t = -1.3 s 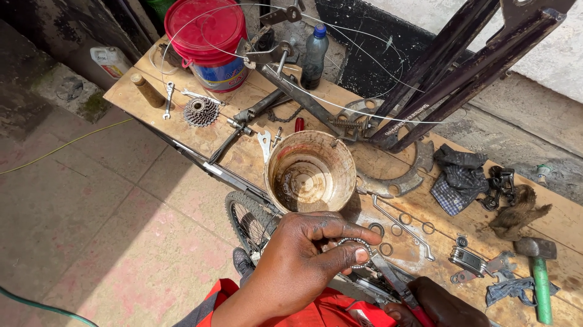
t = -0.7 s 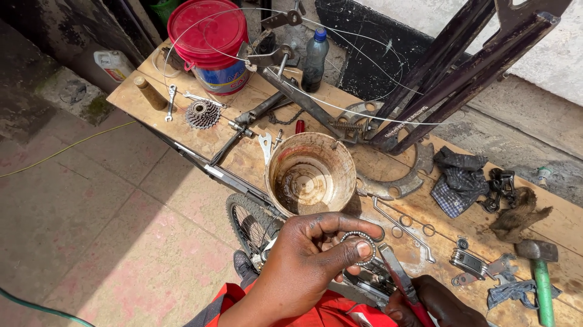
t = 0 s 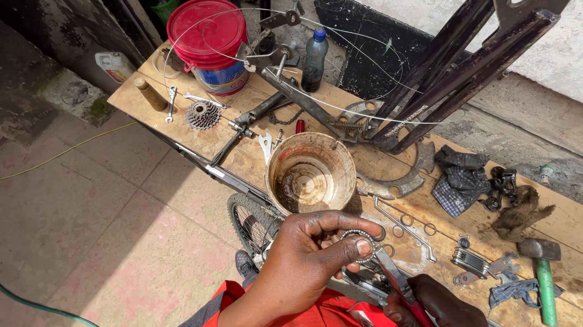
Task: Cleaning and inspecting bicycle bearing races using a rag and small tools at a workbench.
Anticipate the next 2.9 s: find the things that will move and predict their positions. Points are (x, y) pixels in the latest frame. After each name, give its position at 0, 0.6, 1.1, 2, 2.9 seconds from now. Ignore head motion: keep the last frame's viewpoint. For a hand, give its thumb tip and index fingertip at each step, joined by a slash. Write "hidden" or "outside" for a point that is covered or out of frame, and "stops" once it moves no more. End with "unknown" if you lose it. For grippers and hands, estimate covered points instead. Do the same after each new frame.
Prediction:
left hand: (372, 244)/(379, 233) (370, 246)/(380, 234) (372, 244)/(379, 231) (372, 243)/(380, 232) (355, 237)/(373, 225)
right hand: (390, 300)/(387, 302) (391, 297)/(395, 306) (390, 304)/(390, 311) (386, 297)/(393, 302) (392, 293)/(410, 309)

